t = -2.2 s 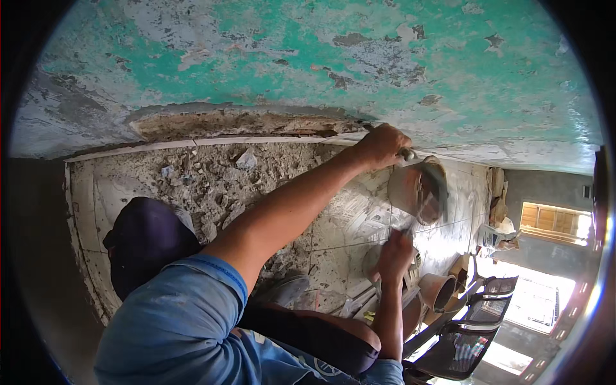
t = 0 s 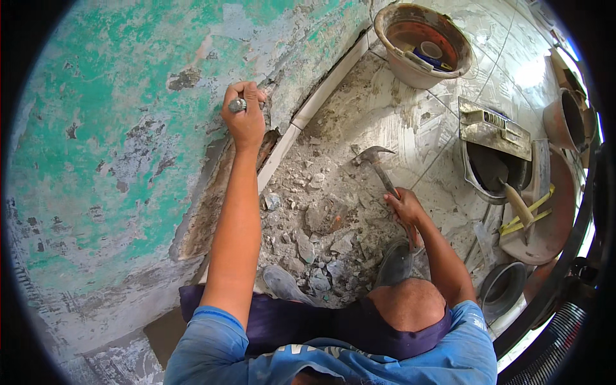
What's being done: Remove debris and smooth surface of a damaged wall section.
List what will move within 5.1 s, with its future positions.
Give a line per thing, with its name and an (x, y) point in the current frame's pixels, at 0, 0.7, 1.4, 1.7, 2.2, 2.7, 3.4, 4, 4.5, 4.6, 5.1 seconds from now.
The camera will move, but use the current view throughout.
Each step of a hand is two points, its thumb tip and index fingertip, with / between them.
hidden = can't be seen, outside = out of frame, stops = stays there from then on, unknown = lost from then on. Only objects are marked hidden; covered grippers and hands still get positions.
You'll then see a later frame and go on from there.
claw hammer with orange handle: (391, 189) (380, 155) (380, 155) (380, 155) (383, 172) (382, 184) (386, 189) (390, 187) (379, 190) (367, 188) (261, 200)
steel chisel with teal grip: (242, 104) (234, 109) (255, 168) (238, 195) (284, 190) (309, 217) (318, 198) (323, 208) (252, 209) (245, 224) (212, 237)
large broken plaster chunk: (286, 99) (283, 98) (312, 192) (311, 233) stops
left hand: (254, 83)/(255, 88) (240, 86)/(247, 93) (264, 149)/(269, 156) (247, 175)/(252, 184) (290, 190)/(285, 186) (320, 219)/(308, 210) (317, 205)/(318, 195) (321, 216)/(324, 207) (272, 217)/(270, 223) (264, 233)/(260, 240) (222, 236)/(221, 244)
right hand: (385, 196)/(391, 201) (267, 130)/(300, 94) (313, 190)/(310, 181) (322, 176)/(328, 168) (381, 194)/(388, 173) (386, 191)/(395, 172) (393, 189)/(401, 192) (405, 202)/(415, 195) (397, 185)/(399, 185) (391, 186)/(392, 183) (268, 230)/(286, 222)

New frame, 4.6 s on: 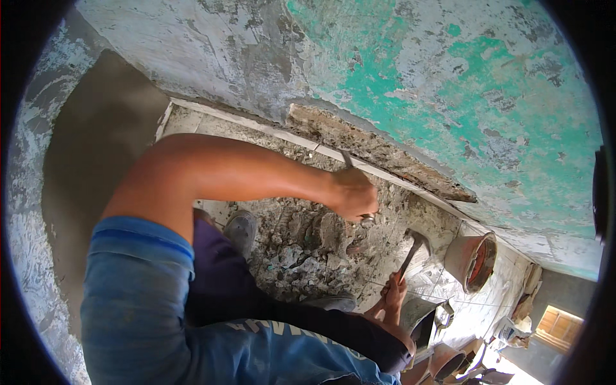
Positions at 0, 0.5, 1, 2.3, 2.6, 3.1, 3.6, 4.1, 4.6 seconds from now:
claw hammer with orange handle: (401, 269) (484, 288) (374, 248) (369, 243) (436, 339) (445, 311) (352, 232) (425, 307) (436, 303)
steel chisel with teal grip: (356, 185) (347, 157) (346, 150) (348, 156) (353, 151) (355, 168) (339, 159) (324, 142) (325, 161)
left hand: (354, 208)/(348, 207) (369, 184)/(356, 181) (369, 167)/(360, 165) (364, 170)/(369, 164) (371, 165)/(370, 161) (375, 181)/(369, 179) (358, 163)/(349, 164) (348, 157)/(340, 156) (348, 168)/(336, 171)
right hand: (393, 276)/(393, 275) (460, 285)/(461, 290) (360, 257)/(362, 267) (359, 253)/(355, 268) (444, 323)/(420, 312) (419, 286)/(410, 285) (347, 242)/(346, 257) (395, 273)/(386, 273) (406, 266)/(400, 270)

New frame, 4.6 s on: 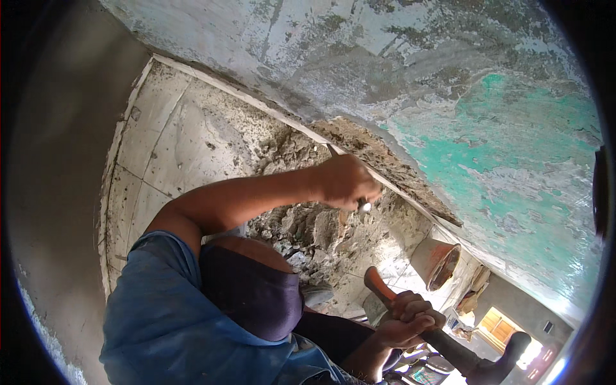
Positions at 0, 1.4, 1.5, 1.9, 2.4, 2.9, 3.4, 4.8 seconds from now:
claw hammer with orange handle: (438, 337) (405, 293) (421, 296) (461, 332) (467, 313) (458, 323) (411, 288) (369, 286)
steel chisel with teal grip: (348, 177) (380, 232) (413, 228) (430, 213) (403, 225) (408, 215) (400, 219) (337, 212)
left hand: (372, 192)/(360, 192) (374, 232)/(375, 226) (403, 231)/(405, 226) (428, 224)/(437, 220) (408, 238)/(405, 235) (413, 237)/(403, 229) (404, 225)/(395, 218) (327, 210)/(334, 201)
right hand: (428, 316)/(418, 313) (372, 283)/(367, 287) (391, 285)/(385, 288) (451, 322)/(442, 316) (448, 299)/(443, 300) (443, 311)/(436, 306) (371, 280)/(376, 274) (342, 280)/(346, 283)

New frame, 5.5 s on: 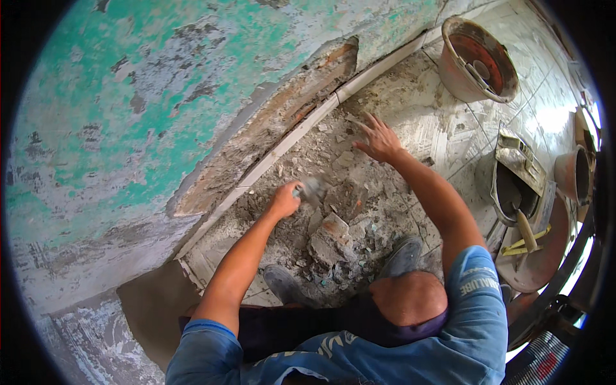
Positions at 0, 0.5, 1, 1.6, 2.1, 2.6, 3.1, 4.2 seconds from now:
steel chisel with teal grip: (295, 193) (260, 241) (234, 259) (245, 258) (245, 255) (247, 249) (249, 251) (250, 253)
left hand: (294, 199)/(299, 185) (261, 249)/(267, 240) (237, 266)/(243, 257) (247, 265)/(252, 254) (249, 262)/(252, 251) (256, 253)/(247, 246) (265, 210)/(250, 201) (259, 251)/(245, 251)
right hand: (355, 143)/(360, 121) (290, 185)/(285, 163) (347, 112)/(346, 90) (335, 149)/(337, 127) (339, 186)/(334, 162) (360, 208)/(356, 187) (395, 204)/(396, 182) (398, 171)/(408, 150)

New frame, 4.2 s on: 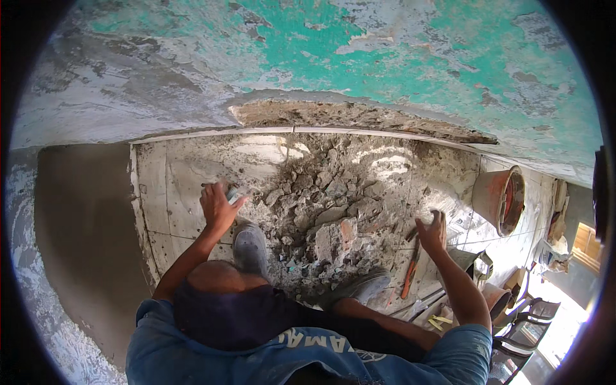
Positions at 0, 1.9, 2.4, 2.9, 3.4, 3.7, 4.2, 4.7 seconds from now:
claw hammer with orange handle: (413, 262) (366, 231) (387, 252) (403, 300) (381, 218) (408, 264) (373, 268) (369, 232)
steel chisel with teal grip: (232, 195) (332, 156) (331, 161) (333, 158) (335, 155) (329, 185) (315, 160) (305, 156)
left hand: (240, 197)/(224, 187) (335, 181)/(339, 175) (345, 183)/(332, 175) (354, 178)/(335, 169) (351, 171)/(333, 165) (331, 198)/(334, 197) (330, 178)/(325, 174) (317, 174)/(317, 170)
right hand: (415, 221)/(430, 212) (369, 249)/(375, 238) (380, 251)/(384, 238) (376, 275)/(383, 268) (383, 242)/(388, 226) (391, 256)/(400, 246) (364, 254)/(374, 244) (366, 241)/(374, 229)

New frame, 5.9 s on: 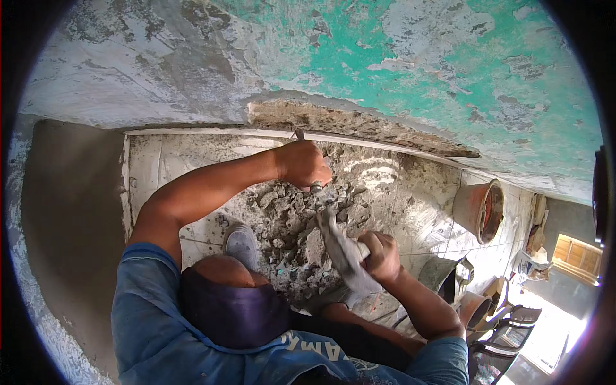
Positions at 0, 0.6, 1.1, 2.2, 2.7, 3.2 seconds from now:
claw hammer with orange handle: (358, 250) (374, 245) (375, 238) (393, 264) (388, 258) (388, 255)
steel chisel with teal grip: (308, 164) (323, 179) (355, 166) (315, 225) (398, 219) (439, 180)
left hand: (318, 184)/(316, 181) (330, 197)/(328, 196) (364, 186)/(358, 182) (311, 232)/(317, 220) (398, 224)/(396, 214) (454, 181)/(435, 177)
right hand: (352, 246)/(360, 238) (377, 253)/(382, 240) (375, 248)/(384, 238) (392, 262)/(396, 263) (386, 259)/(390, 261) (385, 259)/(390, 259)

